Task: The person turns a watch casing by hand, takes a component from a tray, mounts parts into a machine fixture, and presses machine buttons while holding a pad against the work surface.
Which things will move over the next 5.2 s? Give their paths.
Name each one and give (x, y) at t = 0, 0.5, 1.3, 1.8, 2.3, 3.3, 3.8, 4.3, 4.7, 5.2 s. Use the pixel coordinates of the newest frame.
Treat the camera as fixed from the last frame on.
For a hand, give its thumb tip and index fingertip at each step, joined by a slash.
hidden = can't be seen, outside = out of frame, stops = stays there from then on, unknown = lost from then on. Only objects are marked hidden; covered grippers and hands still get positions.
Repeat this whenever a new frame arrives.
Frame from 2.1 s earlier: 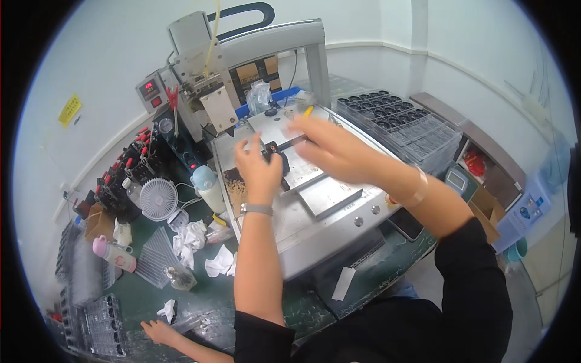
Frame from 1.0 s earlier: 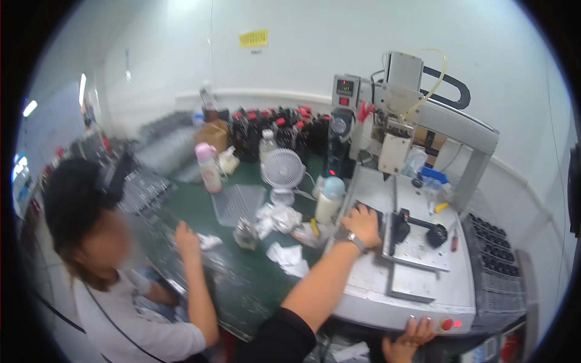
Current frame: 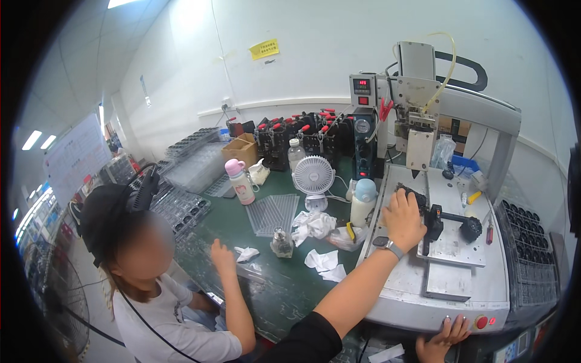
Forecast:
left hand: (418, 224)/(411, 195) (415, 222)/(411, 219) (414, 226)/(412, 224) (415, 226)/(413, 223) (414, 226)/(413, 223) (414, 224)/(411, 225) (414, 223)/(410, 226) (413, 224)/(410, 226) (417, 225)/(411, 224) (417, 221)/(407, 221)

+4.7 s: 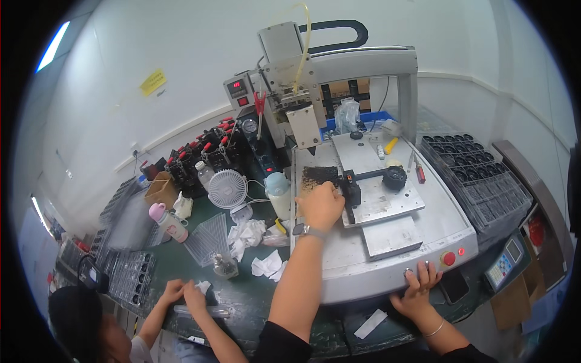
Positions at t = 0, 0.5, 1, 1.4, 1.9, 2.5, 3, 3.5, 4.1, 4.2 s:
cardboard pad with black glue stains: (319, 180) (321, 184) (325, 171) (314, 166) (312, 168) (321, 168) (329, 168) (327, 169) (330, 164) (330, 164)
left hand: (338, 198)/(332, 199) (337, 194)/(328, 198) (332, 179)/(326, 188) (321, 172)/(321, 177) (321, 174)/(316, 184) (329, 174)/(323, 186) (341, 179)/(332, 187) (344, 184)/(336, 191) stops

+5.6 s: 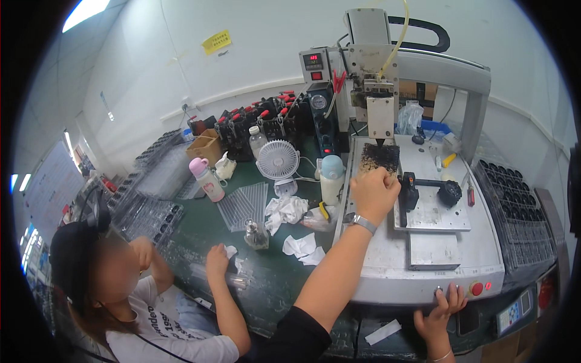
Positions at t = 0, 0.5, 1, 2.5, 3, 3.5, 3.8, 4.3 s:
cardboard pad with black glue stains: (379, 161) (373, 160) (370, 158) (387, 163) (392, 163) (396, 160) stops
left hand: (395, 181)/(385, 188) (390, 179)/(380, 185) (384, 177)/(375, 182) (399, 185)/(390, 190) (403, 187)/(394, 192) stops

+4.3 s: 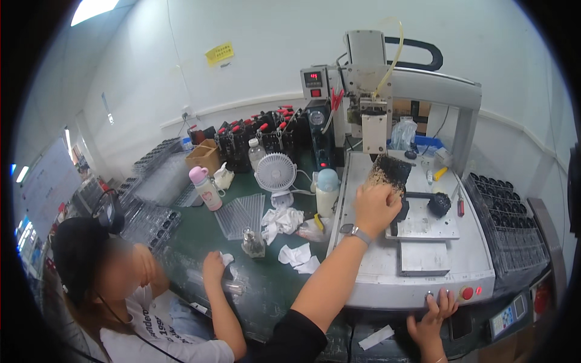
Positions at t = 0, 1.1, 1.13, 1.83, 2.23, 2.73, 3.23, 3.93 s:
cardboard pad with black glue stains: (389, 174) (374, 177) (374, 177) (363, 174) (360, 173) (360, 173) (372, 175) (382, 190)
left hand: (397, 198)/(388, 203) (387, 197)/(377, 202) (387, 196)/(376, 202) (378, 191)/(368, 196) (374, 189)/(365, 195) (373, 190)/(364, 195) (385, 191)/(381, 195) (394, 202)/(386, 205)

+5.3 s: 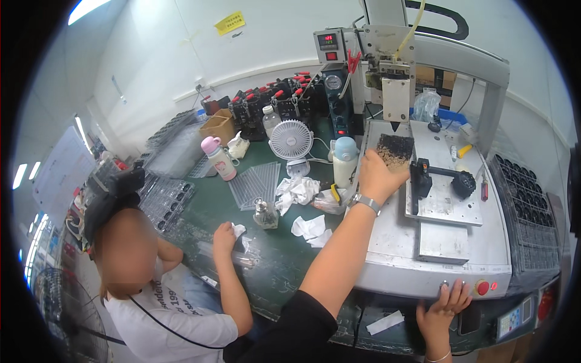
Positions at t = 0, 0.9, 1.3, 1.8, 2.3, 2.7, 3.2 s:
cardboard pad with black glue stains: (394, 152) (394, 140) (385, 141) (377, 164) (384, 154) (387, 157) (389, 155)
left hand: (406, 173)/(372, 155) (402, 150)/(392, 163) (392, 148)/(386, 160) (391, 184)/(369, 165) (398, 174)/(375, 159) (400, 177)/(380, 162) (405, 176)/(386, 163)

